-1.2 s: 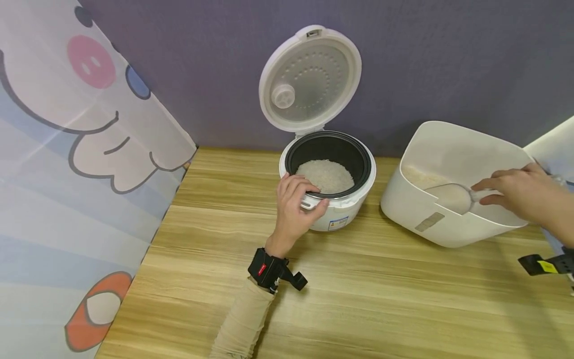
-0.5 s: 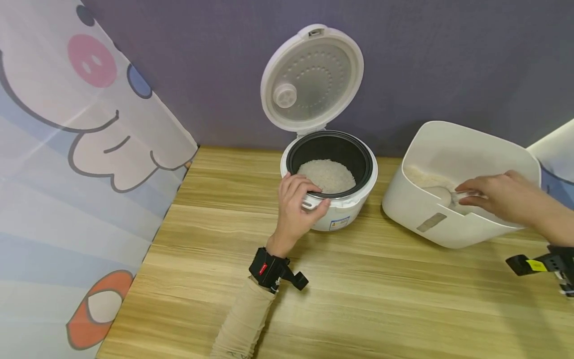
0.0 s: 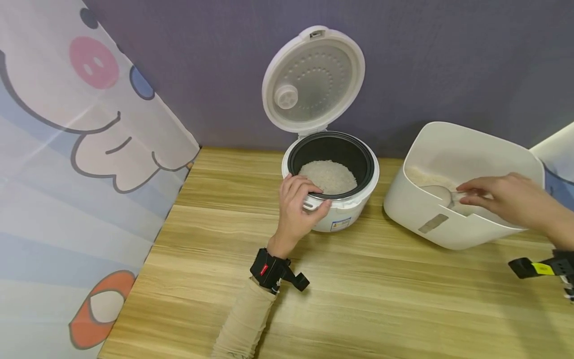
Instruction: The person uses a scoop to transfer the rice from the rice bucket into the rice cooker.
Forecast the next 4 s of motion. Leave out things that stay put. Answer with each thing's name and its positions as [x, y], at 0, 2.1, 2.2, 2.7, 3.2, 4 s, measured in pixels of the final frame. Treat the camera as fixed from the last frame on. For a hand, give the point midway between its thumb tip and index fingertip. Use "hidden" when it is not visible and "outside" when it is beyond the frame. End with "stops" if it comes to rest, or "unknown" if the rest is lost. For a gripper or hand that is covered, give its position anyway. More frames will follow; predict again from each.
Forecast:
clear plastic scoop: [444, 195] [472, 184] [474, 182] [454, 166] [416, 153] [396, 139]
right hand: [469, 198] [527, 183] [531, 180] [512, 163] [465, 150] [442, 133]

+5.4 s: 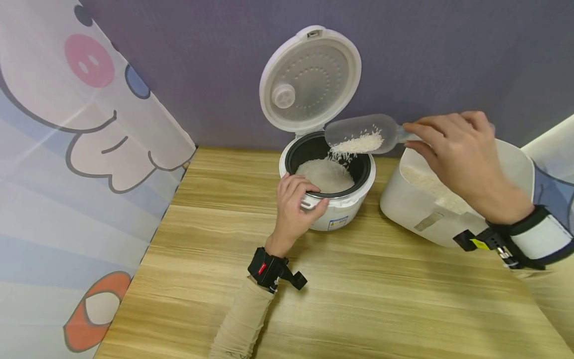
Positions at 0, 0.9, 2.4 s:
right hand: [412, 129] [404, 143] unknown

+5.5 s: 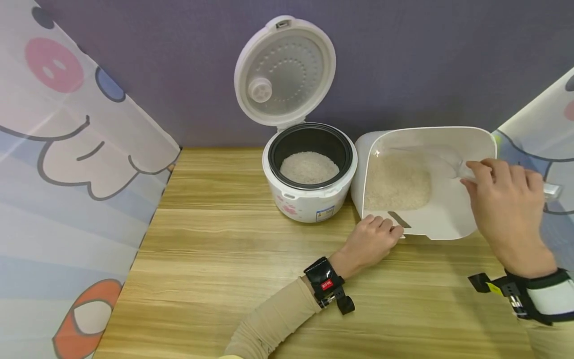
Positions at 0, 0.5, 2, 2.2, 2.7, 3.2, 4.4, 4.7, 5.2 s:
clear plastic scoop: [438, 163] [436, 168] [404, 202] [402, 202] [398, 199] [403, 191] [423, 172] [424, 164] [401, 146]
white plastic rice bucket: [426, 182] [425, 183] [425, 182] [424, 182] [425, 181] [425, 183] [420, 167] [418, 161] [418, 158]
left hand: [402, 234] [401, 234] [397, 236] [397, 236] [399, 236] [399, 237] [404, 224] [407, 217] [407, 213]
right hand: [482, 167] [478, 170] [433, 203] [429, 204] [423, 206] [431, 199] [464, 182] [470, 173] [447, 147]

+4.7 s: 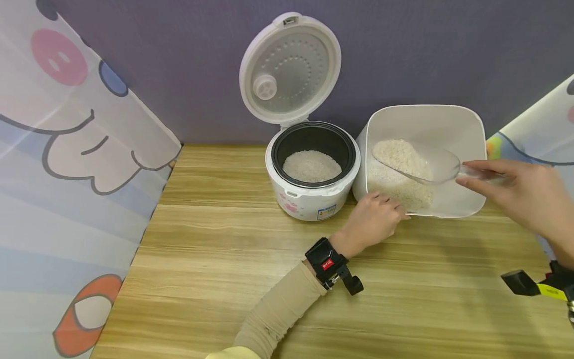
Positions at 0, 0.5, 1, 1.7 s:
clear plastic scoop: [428, 165] [405, 146] [376, 134] hidden
right hand: [473, 174] [451, 148] [419, 126] unknown

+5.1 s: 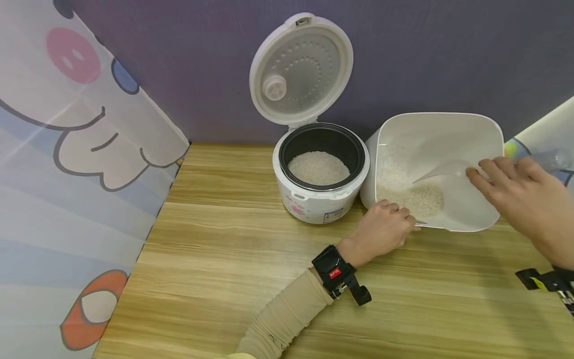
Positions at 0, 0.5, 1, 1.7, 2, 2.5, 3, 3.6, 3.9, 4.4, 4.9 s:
clear plastic scoop: [456, 174] [443, 183] [437, 198] [420, 199] [410, 200] [406, 199] [409, 193] [420, 186] [423, 183] [432, 178] [442, 173]
right hand: [494, 167] [487, 172] [483, 191] [455, 195] [444, 198] [439, 198] [442, 193] [459, 189] [464, 187] [477, 182] [494, 172]

